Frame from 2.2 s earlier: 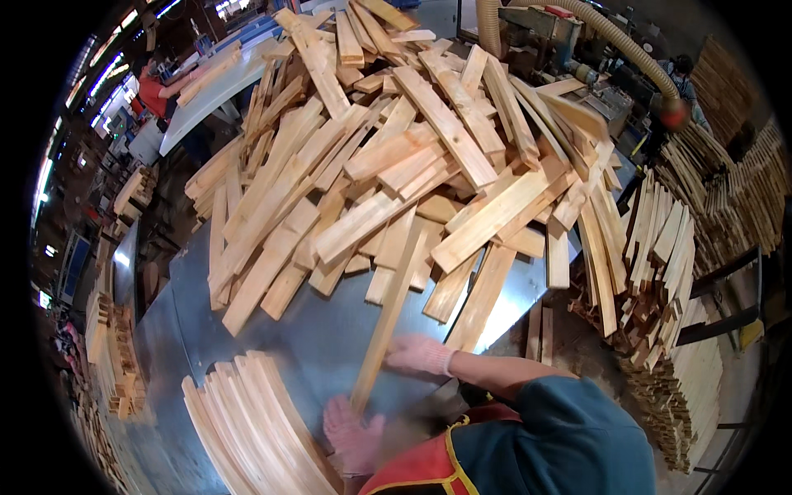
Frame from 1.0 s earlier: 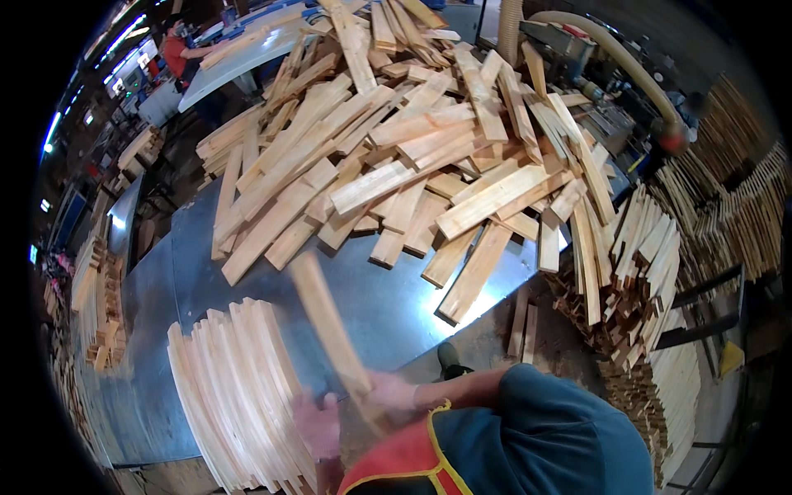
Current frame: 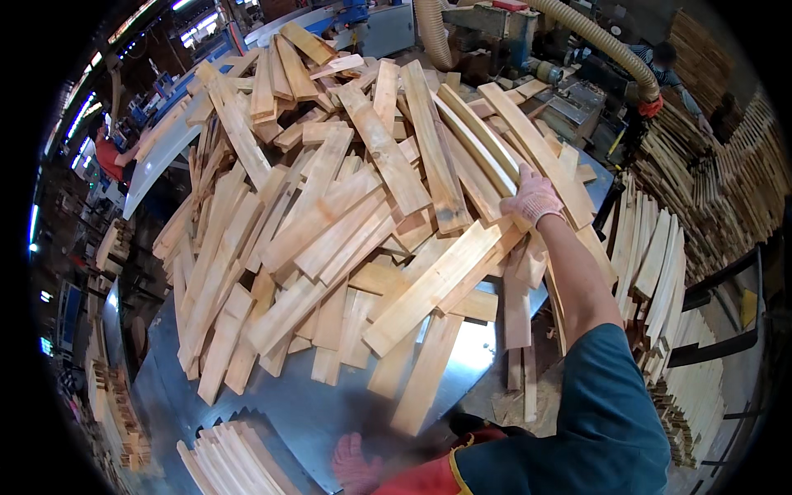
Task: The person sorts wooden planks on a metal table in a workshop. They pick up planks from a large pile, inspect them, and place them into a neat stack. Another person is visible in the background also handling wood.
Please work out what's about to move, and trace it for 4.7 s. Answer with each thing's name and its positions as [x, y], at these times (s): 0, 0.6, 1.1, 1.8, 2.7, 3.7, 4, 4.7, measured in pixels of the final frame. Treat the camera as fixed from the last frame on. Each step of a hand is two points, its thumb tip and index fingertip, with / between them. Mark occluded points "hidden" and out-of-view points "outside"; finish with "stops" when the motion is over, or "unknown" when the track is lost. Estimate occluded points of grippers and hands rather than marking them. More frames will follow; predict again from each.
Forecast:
curved yellowish wooden plank: [483, 136] [408, 341] [304, 450] [307, 412] [346, 362] [266, 337] [237, 63] hidden
curved pale wooden plank: [470, 146] [426, 339] [286, 460] [264, 466] [248, 472] [248, 472] [248, 472] hidden
curved knotted wooden plank: hidden hidden hidden [285, 377] [269, 397] [261, 356] [225, 61] hidden
wooden plank: hidden hidden hidden hidden hidden [317, 393] [317, 393] [285, 437]
left hand: [376, 461]/[353, 436] [402, 437]/[367, 403] outside/[350, 480] outside/[289, 494] [283, 455]/[290, 446] [328, 465]/[326, 444] [329, 449]/[303, 434] [302, 494]/[275, 484]
right hand: [508, 204]/[527, 170] [425, 407]/[436, 371] [344, 478]/[337, 449] [304, 408]/[303, 400] [359, 370]/[357, 357] [299, 416]/[292, 369] [219, 76]/[246, 56] [269, 461]/[273, 444]

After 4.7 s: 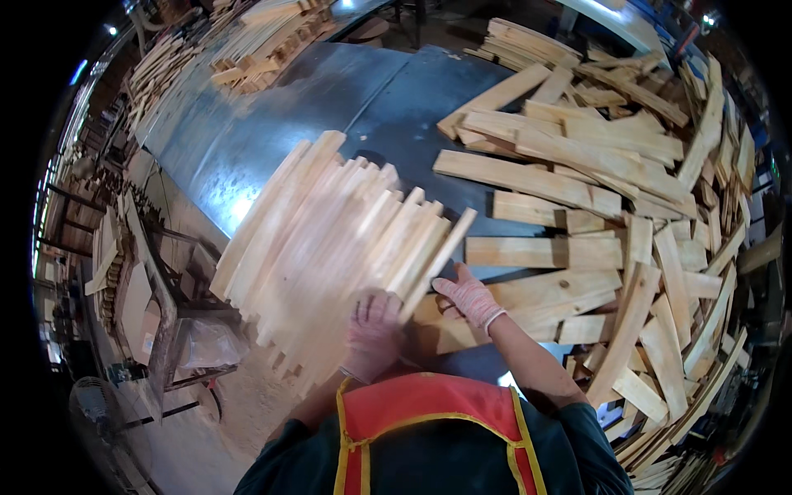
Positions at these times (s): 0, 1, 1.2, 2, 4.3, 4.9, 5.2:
wooden plank: [434, 266] [281, 201] [283, 196] [271, 219] hidden hidden hidden
reddish wooden plank: [624, 334] [624, 334] [632, 311] [370, 221] hidden hidden hidden
knotted wooden plank: hidden [631, 258] [636, 263] [394, 283] hidden hidden hidden
wooden plank: hidden [516, 288] [516, 288] [516, 288] [479, 287] [299, 218] [282, 212]
wooden plank: hidden [514, 316] [514, 316] [514, 316] [485, 318] [354, 259] [327, 228]
left hand: [400, 332]/[401, 300] [262, 249]/[262, 214] [278, 241]/[278, 205] [340, 274]/[357, 266] [405, 323]/[434, 310] [269, 285]/[267, 263] [286, 281]/[284, 256]
right hand: [434, 282]/[443, 271] [526, 254]/[560, 246] [612, 334]/[652, 329] [430, 248]/[420, 247] [468, 324]/[476, 317] [361, 277]/[370, 270] [414, 303]/[431, 295]

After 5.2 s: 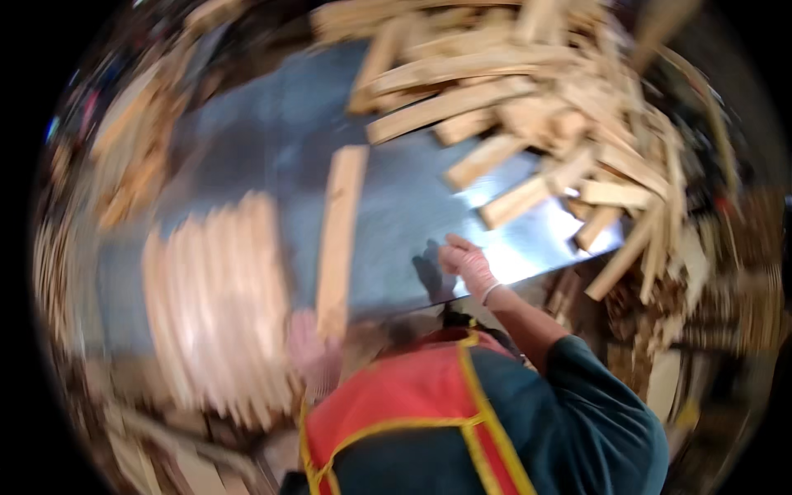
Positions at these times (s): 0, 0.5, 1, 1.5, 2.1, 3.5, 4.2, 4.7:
wooden plank: [339, 241] [362, 229] [401, 244] [281, 282] hidden hidden hidden hidden
pale yellow wooden plank: [615, 194] [615, 194] [591, 200] [495, 228] [338, 238] [299, 277] hidden hidden
wooden plank: [520, 198] [520, 198] [520, 198] [520, 198] [520, 198] [453, 229] [344, 247] hidden
wooden plank: [489, 158] [489, 158] [489, 158] [489, 158] [489, 158] [489, 158] [489, 158] [474, 140]
left hand: [324, 334]/[305, 313] [349, 282]/[327, 255] [396, 270]/[389, 265] [317, 317]/[285, 297] [316, 320]/[303, 296] [456, 307]/[448, 295] [419, 254]/[403, 214] [473, 183]/[455, 145]
right hand: [443, 250]/[444, 239] [611, 238]/[610, 237] [599, 202]/[591, 196] [493, 234]/[488, 230] [563, 201]/[564, 208] [528, 209]/[534, 213] [620, 226]/[619, 224] [659, 221]/[666, 224]

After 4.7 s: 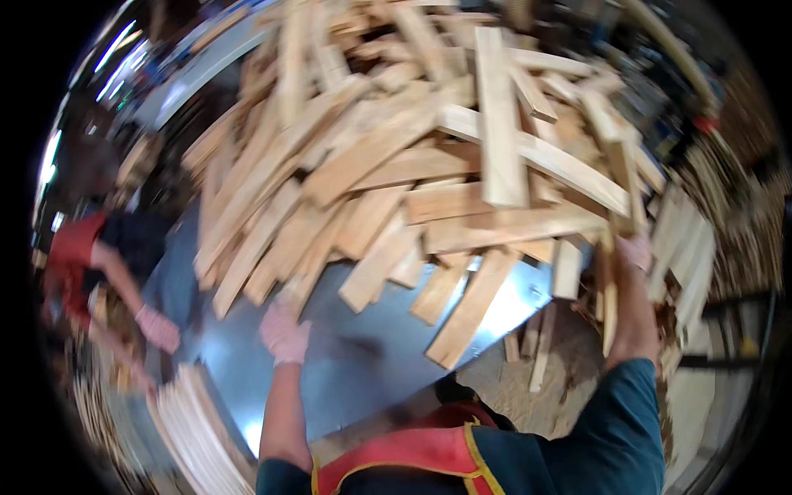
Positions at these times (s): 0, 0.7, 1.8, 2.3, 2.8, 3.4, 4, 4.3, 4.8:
wooden plank: [309, 266] [325, 369] [187, 450] [187, 450] [187, 450] [187, 450] hidden hidden hidden
bunch of curved wooden planks: [622, 186] [431, 317] [245, 407] [226, 408] [204, 392] [181, 455] stops
wooden plank: hidden hidden [340, 339] [243, 362] [213, 382] [250, 353] [223, 381] [220, 368] [205, 400]
pale wooden plank: hidden hidden [370, 214] [370, 214] [370, 214] [370, 214] [370, 214] [401, 194] [296, 343]
left hand: [310, 325]/[277, 296] [302, 450]/[320, 439] [265, 432]/[270, 416] [237, 429]/[246, 423] [214, 439]/[197, 424] [182, 466]/[182, 464] [229, 428]/[211, 409] [265, 422]/[238, 398] [243, 432]/[240, 409]
right hand: [618, 237]/[633, 232] [467, 334]/[466, 316] [386, 329]/[362, 296] [265, 349]/[270, 322] [230, 426]/[227, 412] [269, 363]/[259, 336] [246, 382]/[269, 355] [396, 234]/[431, 218] [315, 350]/[324, 329]

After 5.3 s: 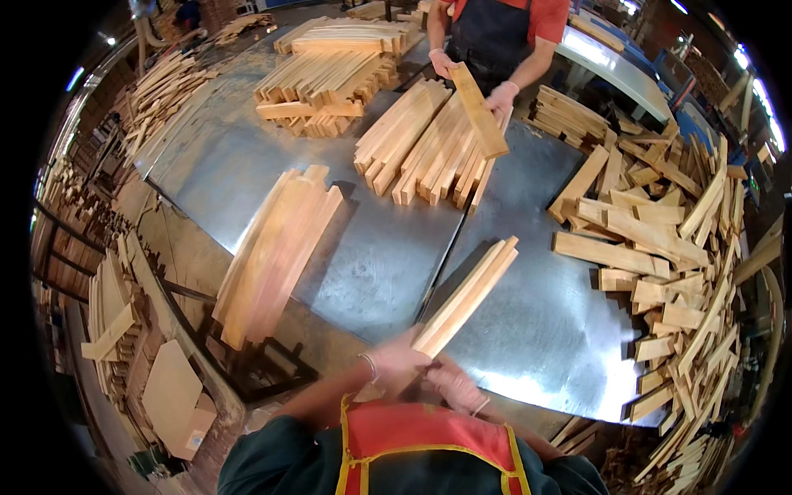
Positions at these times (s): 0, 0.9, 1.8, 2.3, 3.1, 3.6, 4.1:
wooden plank: [453, 303] [428, 282] [300, 255] [302, 250] [308, 255] [307, 264] [307, 264]
pale wooden plank: [468, 306] [439, 286] [312, 262] [316, 259] [317, 264] [317, 274] [317, 274]
golden-brown wooden plank: [478, 109] [478, 109] [478, 109] [478, 109] [485, 257] [491, 276] [508, 343]
left hand: [437, 364]/[428, 325] [420, 352]/[393, 314] [318, 311]/[293, 279] [314, 295]/[300, 256] [300, 296]/[293, 259] [359, 308]/[354, 271] [430, 375]/[437, 364]
right hand: [434, 367]/[429, 350] [420, 334]/[413, 319] [307, 294]/[308, 293] [438, 264]/[463, 255] [485, 281]/[467, 271] [487, 320]/[493, 304] [499, 408]/[532, 386]

